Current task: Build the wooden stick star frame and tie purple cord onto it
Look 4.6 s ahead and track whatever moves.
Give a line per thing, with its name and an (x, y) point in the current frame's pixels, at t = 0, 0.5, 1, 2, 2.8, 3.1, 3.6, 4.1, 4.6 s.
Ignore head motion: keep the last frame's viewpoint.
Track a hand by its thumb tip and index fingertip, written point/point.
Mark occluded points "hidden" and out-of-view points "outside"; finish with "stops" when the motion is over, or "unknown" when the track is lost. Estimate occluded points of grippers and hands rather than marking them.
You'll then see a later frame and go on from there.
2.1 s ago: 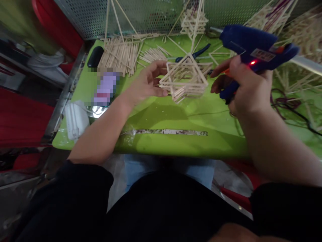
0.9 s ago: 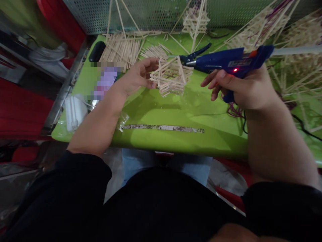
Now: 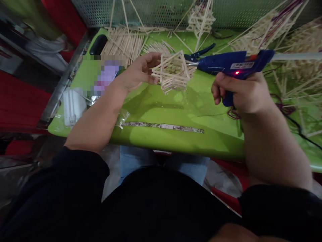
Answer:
wooden stick star frame: (174, 72) (174, 71) (174, 72) (173, 71) (172, 66) (174, 84) (171, 80) stops
blue hot glue gun: (234, 66) (233, 66) (234, 66) (233, 66) (230, 66) (257, 45) (235, 55) (194, 74) (175, 68)
left hand: (154, 86)/(162, 58) (154, 87)/(163, 58) (153, 87)/(163, 58) (153, 87)/(162, 57) (156, 79)/(159, 58) (163, 95)/(164, 71) (164, 55)/(160, 54) (195, 105)/(195, 96) (186, 85)/(179, 84)
right hand: (211, 75)/(222, 91) (210, 77)/(224, 91) (211, 77)/(222, 90) (210, 78)/(226, 92) (206, 77)/(216, 83) (241, 43)/(242, 57) (232, 56)/(220, 68) (194, 91)/(182, 93) (204, 84)/(199, 81)

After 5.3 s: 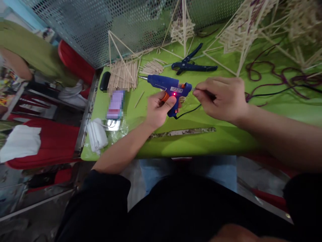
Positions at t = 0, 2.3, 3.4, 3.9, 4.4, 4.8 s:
blue hot glue gun: (170, 87) (204, 64) (206, 79) (212, 80) stops
right hand: (191, 95)/(194, 98) (205, 79)/(211, 80) (207, 77)/(216, 82) (143, 80)/(144, 75) (143, 74)/(145, 72) (138, 83)/(146, 82)

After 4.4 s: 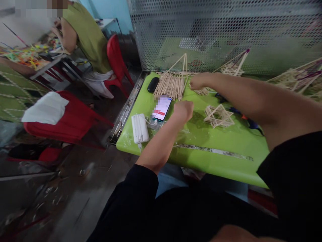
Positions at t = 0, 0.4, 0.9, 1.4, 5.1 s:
dark blue cutting pliers: (228, 97) (228, 97) (228, 97) (228, 97) outside
left hand: (186, 115)/(187, 112) (187, 100)/(188, 94) (194, 94)/(193, 92) (204, 107)/(205, 107) outside
right hand: (190, 90)/(193, 89) (187, 96)/(193, 98) unknown

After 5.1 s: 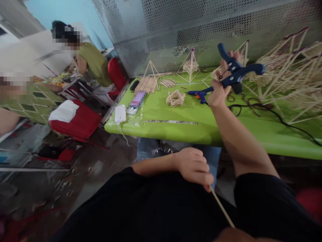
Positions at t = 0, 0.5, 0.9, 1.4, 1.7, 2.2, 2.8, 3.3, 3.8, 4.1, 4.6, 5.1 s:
dark blue cutting pliers: (235, 73) (183, 97) (186, 116) (179, 117) (179, 117) (179, 117) (179, 117) (179, 117) (179, 117) (180, 115) (240, 145) (203, 160)
thin wooden stick: (219, 204) (198, 191) (194, 184) (195, 189) (189, 187) (144, 138) (136, 124) (139, 122) (137, 120) (139, 119) (133, 122) (152, 138)
left hand: (207, 192)/(204, 175) (196, 170)/(188, 163) (189, 163)/(185, 164) (180, 163)/(182, 167) (175, 166)/(171, 170) (138, 142)/(138, 149) (133, 130)/(131, 124) (134, 126)/(135, 121) (136, 125)/(135, 120) (137, 124)/(136, 117) (140, 130)/(138, 126) (154, 148)/(160, 153)
right hand: (214, 74)/(207, 67) (183, 102)/(179, 89) (187, 121)/(183, 112) (146, 136)/(142, 118) (149, 111)/(147, 113) (148, 125)/(142, 115) (147, 125)/(142, 121) (140, 131)/(142, 121) (166, 123)/(169, 115) (184, 118)/(187, 117) (210, 144)/(218, 141) (191, 168)/(191, 155)

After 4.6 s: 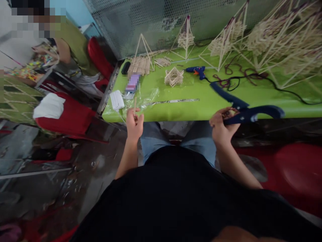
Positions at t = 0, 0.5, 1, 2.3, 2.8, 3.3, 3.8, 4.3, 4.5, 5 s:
dark blue cutting pliers: (242, 113) (207, 134) (200, 133) (188, 130) (184, 129) (183, 130) (181, 133) (175, 142) stops
thin wooden stick: (135, 108) (158, 119) (171, 121) (196, 128) (194, 125) (191, 123) (192, 123) (184, 126) stops
left hand: (144, 115)/(141, 111) (163, 128)/(168, 133) (172, 131)/(176, 129) (181, 130)/(182, 128) (180, 132)/(180, 129) (180, 133)/(180, 130) (178, 133)/(174, 130) (178, 136)/(178, 140) (177, 136)/(175, 140) (177, 135)/(174, 141)
right hand: (217, 115)/(222, 112) (199, 142)/(196, 131) (195, 142)/(191, 127) (183, 140)/(181, 129) (180, 140)/(179, 132) (179, 140)/(179, 135) (178, 139)/(178, 134) (177, 146)/(174, 141) (176, 145)/(175, 140) (177, 145)/(177, 142)

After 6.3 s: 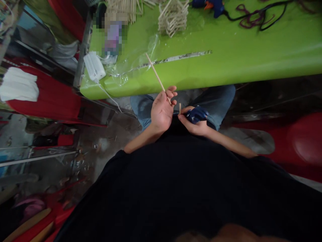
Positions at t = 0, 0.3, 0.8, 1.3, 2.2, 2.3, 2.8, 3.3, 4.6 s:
dark blue cutting pliers: (197, 115) (203, 107) (198, 103) (197, 102) (196, 103) (197, 101) (187, 106) (183, 110) (179, 114)
thin wooden stick: (158, 78) (173, 87) (181, 88) (180, 87) (178, 87) (173, 86) (196, 97) (195, 102) (187, 105)
short wooden stick piece: (180, 108) (186, 102) (182, 104) (181, 103) hidden hidden hidden hidden hidden
left hand: (166, 92)/(172, 99) (182, 104)/(183, 104) (185, 104)/(185, 108) (185, 104)/(184, 105) (182, 98)/(183, 100) (179, 97)/(179, 101) (181, 107)/(184, 106) (179, 109)/(178, 106) (174, 119)/(183, 110)
right hand: (178, 116)/(180, 116) (183, 109)/(185, 111) (180, 110)/(185, 115) (179, 109)/(184, 115) (181, 108)/(182, 110) (183, 109)/(184, 101) (183, 115)/(180, 100) (183, 118)/(179, 102) (179, 118)/(180, 114)

